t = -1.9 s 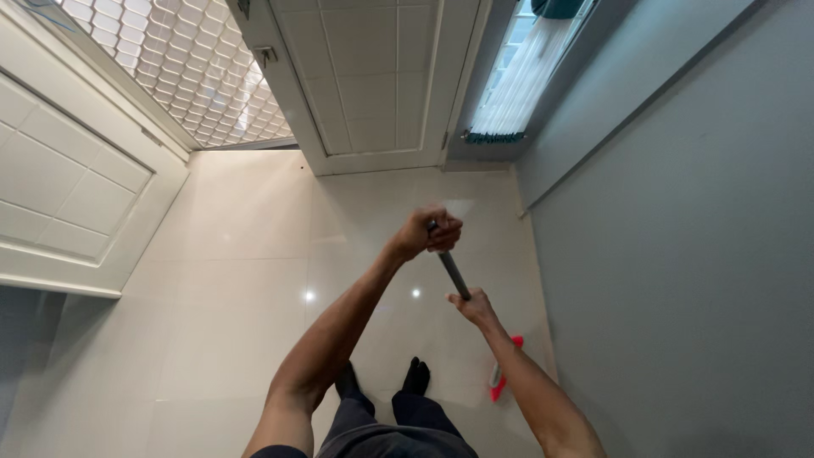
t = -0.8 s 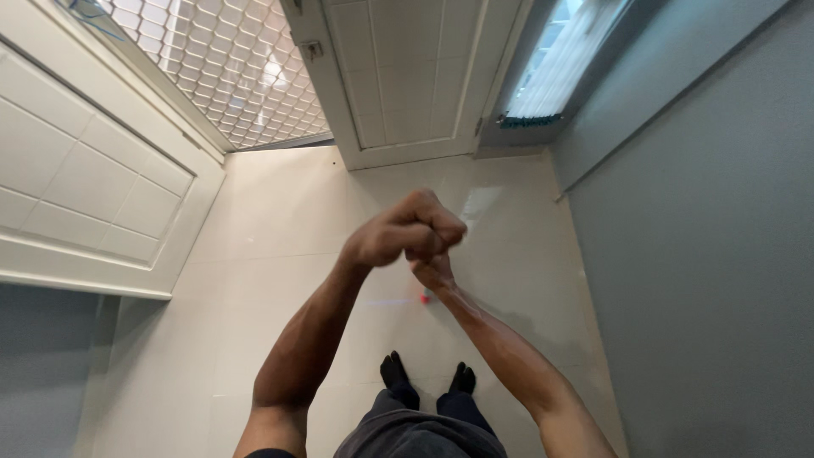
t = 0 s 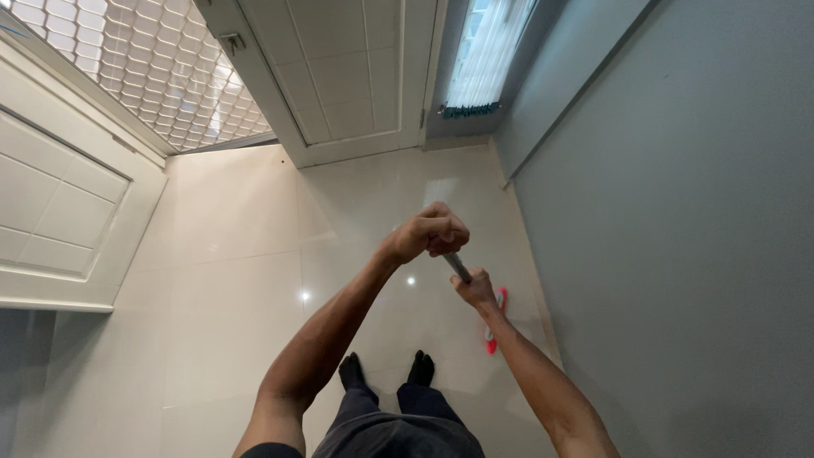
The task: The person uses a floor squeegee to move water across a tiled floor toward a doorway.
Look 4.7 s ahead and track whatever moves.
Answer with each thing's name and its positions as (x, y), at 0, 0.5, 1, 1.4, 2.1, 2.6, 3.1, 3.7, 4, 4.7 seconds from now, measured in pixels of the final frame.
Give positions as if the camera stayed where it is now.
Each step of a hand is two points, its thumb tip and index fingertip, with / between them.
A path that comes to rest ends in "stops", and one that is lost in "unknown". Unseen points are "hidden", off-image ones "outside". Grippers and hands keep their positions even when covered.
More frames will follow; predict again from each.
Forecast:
red floor broom/squeegee with grey handle: (468, 281) (389, 234) (413, 239) (495, 322) (421, 265) (375, 260) (487, 302) (509, 335) (438, 291) (390, 291)
left hand: (446, 237)/(425, 240) (383, 304)/(373, 292) (382, 277)/(369, 269) (467, 245)/(452, 252) (370, 294)/(360, 283) (371, 375)/(362, 360) (447, 241)/(434, 249) (504, 288)/(487, 289) (462, 368)/(447, 360) (425, 398)/(416, 385)
right hand: (455, 278)/(470, 289) (383, 241)/(392, 245) (394, 247)/(407, 259) (484, 320)/(495, 330) (403, 266)/(403, 280) (367, 270)/(383, 276) (471, 287)/(481, 302) (483, 328)/(498, 338) (419, 313)/(430, 316) (383, 289)/(388, 295)

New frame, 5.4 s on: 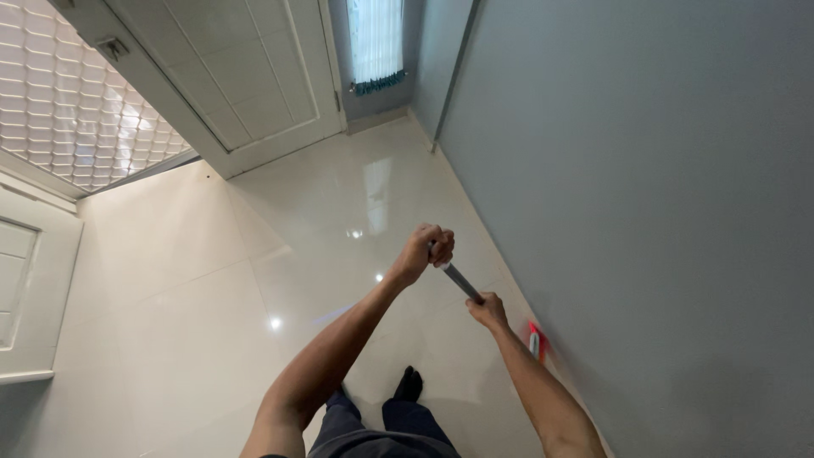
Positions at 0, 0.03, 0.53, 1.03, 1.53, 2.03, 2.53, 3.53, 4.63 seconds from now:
red floor broom/squeegee with grey handle: (481, 302) (481, 304) (390, 282) (275, 256) (437, 280) (466, 320) (339, 291) (426, 334) (303, 309)
left hand: (441, 234)/(428, 249) (444, 237)/(430, 252) (385, 263)/(359, 264) (324, 318)/(308, 306) (388, 213)/(372, 223) (426, 259)/(410, 271) (284, 254)/(268, 259) (385, 287)/(370, 297) (330, 380)/(313, 363)
right hand: (465, 297)/(473, 307) (465, 299)/(473, 310) (378, 264)/(384, 263) (292, 273)/(287, 263) (430, 276)/(443, 287) (450, 317)/(463, 327) (330, 280)/(349, 292) (411, 320)/(428, 331) (310, 314)/(326, 320)

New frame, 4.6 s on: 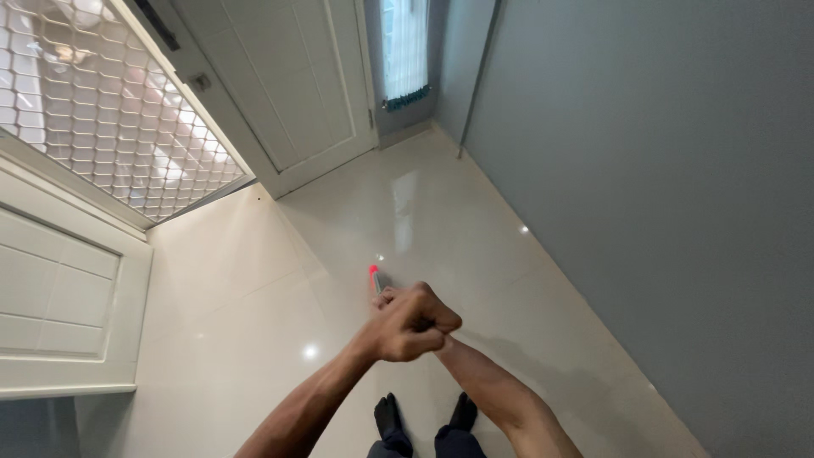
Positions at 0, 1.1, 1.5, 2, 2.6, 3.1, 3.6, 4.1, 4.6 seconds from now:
red floor broom/squeegee with grey handle: (383, 290) (542, 326) (454, 308) (389, 308) (571, 330) (516, 326) (369, 297) (429, 317) (520, 358)
left hand: (425, 339)/(409, 325) (542, 287)/(580, 292) (450, 279)/(424, 311) (390, 276)/(362, 302) (534, 286)/(524, 304) (491, 282)/(477, 293) (427, 331)/(408, 319) (397, 271)/(383, 287) (481, 308)/(472, 322)
right hand: (382, 301)/(396, 308) (513, 315)/(518, 318) (434, 305)/(428, 307) (366, 294)/(367, 292) (538, 328)/(550, 335) (483, 329)/(507, 336) (356, 302)/(362, 306) (418, 312)/(431, 324) (502, 359)/(517, 368)

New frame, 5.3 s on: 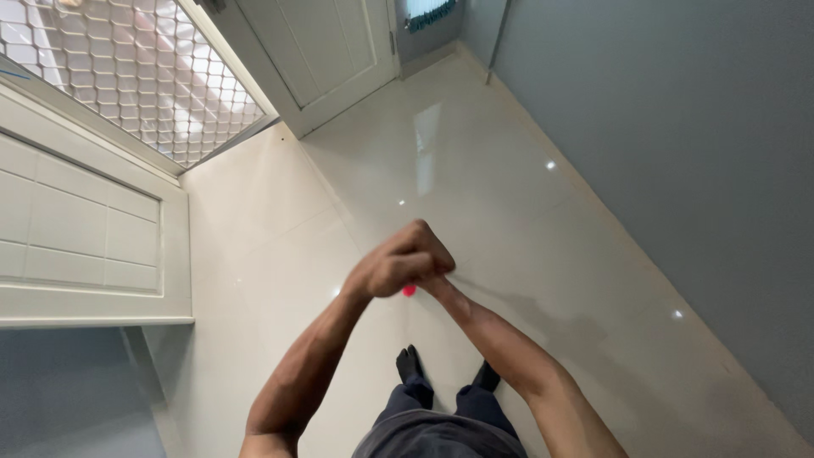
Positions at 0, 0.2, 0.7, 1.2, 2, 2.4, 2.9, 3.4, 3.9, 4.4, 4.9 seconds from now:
red floor broom/squeegee with grey handle: (413, 270) (394, 255) (511, 276) (581, 323) (460, 252) (533, 318) (595, 380) (518, 324) (426, 278) (514, 331) (540, 362)
left hand: (428, 271)/(420, 271) (443, 304)/(426, 285) (491, 207)/(475, 224) (567, 254)/(555, 264) (502, 320)/(479, 308) (559, 331)/(538, 323) (593, 304)/(577, 313) (518, 293)/(498, 292) (471, 351)/(458, 328) (498, 265)/(479, 269) (547, 294)/(527, 295)
right hand: (391, 255)/(403, 265) (385, 261)/(394, 272) (487, 269)/(502, 283) (552, 323)/(565, 332) (444, 253)/(449, 272) (491, 284)/(494, 287) (558, 367)/(572, 377) (481, 304)/(497, 313) (416, 265)/(422, 276) (494, 308)/(504, 327) (518, 344)/(521, 363)

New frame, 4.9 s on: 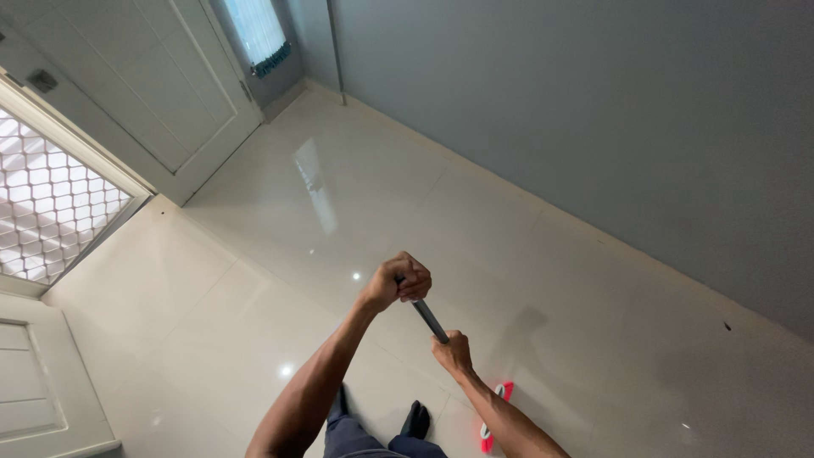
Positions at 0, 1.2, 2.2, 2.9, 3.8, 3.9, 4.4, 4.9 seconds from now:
red floor broom/squeegee with grey handle: (445, 341) (298, 340) (323, 368) (228, 387) (335, 406) (308, 403) (134, 394) (234, 449)
left hand: (409, 276)/(395, 284) (257, 343)/(243, 340) (251, 361)/(232, 356) (158, 433)/(150, 420) (256, 364)/(246, 380) (220, 377)/(209, 392) outside (85, 431)/(74, 449)
right hand: (435, 336)/(444, 352) (297, 314)/(310, 324) (321, 351)/(342, 360) (248, 357)/(251, 358) (332, 386)/(353, 397) (309, 383)/(332, 394) (171, 380)/(188, 389) (253, 424)/(278, 426)

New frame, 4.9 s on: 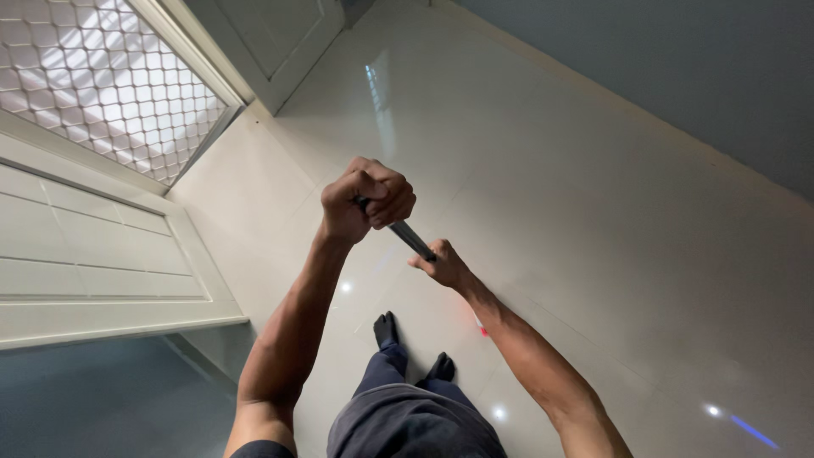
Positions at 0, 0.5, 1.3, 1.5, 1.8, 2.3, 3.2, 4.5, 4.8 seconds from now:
red floor broom/squeegee with grey handle: (431, 258) (489, 283) (317, 224) (295, 235) (326, 271) (398, 336) (215, 238) (258, 276) (285, 222)
left hand: (376, 190)/(360, 208) (466, 207)/(452, 217) (264, 290)/(276, 283) (284, 302)/(274, 283) (261, 239)/(252, 255) (349, 264)/(337, 275) (179, 300)/(166, 281) (162, 224)/(160, 245) (109, 198)/(167, 175)
right hand: (412, 261)/(434, 265) (473, 285)/(483, 295) (316, 244)/(331, 250) (311, 249)/(327, 253) (332, 249)/(348, 260) (394, 323)/(411, 337) (256, 230)/(258, 237) (270, 252)/(295, 271) (268, 213)/(278, 217)

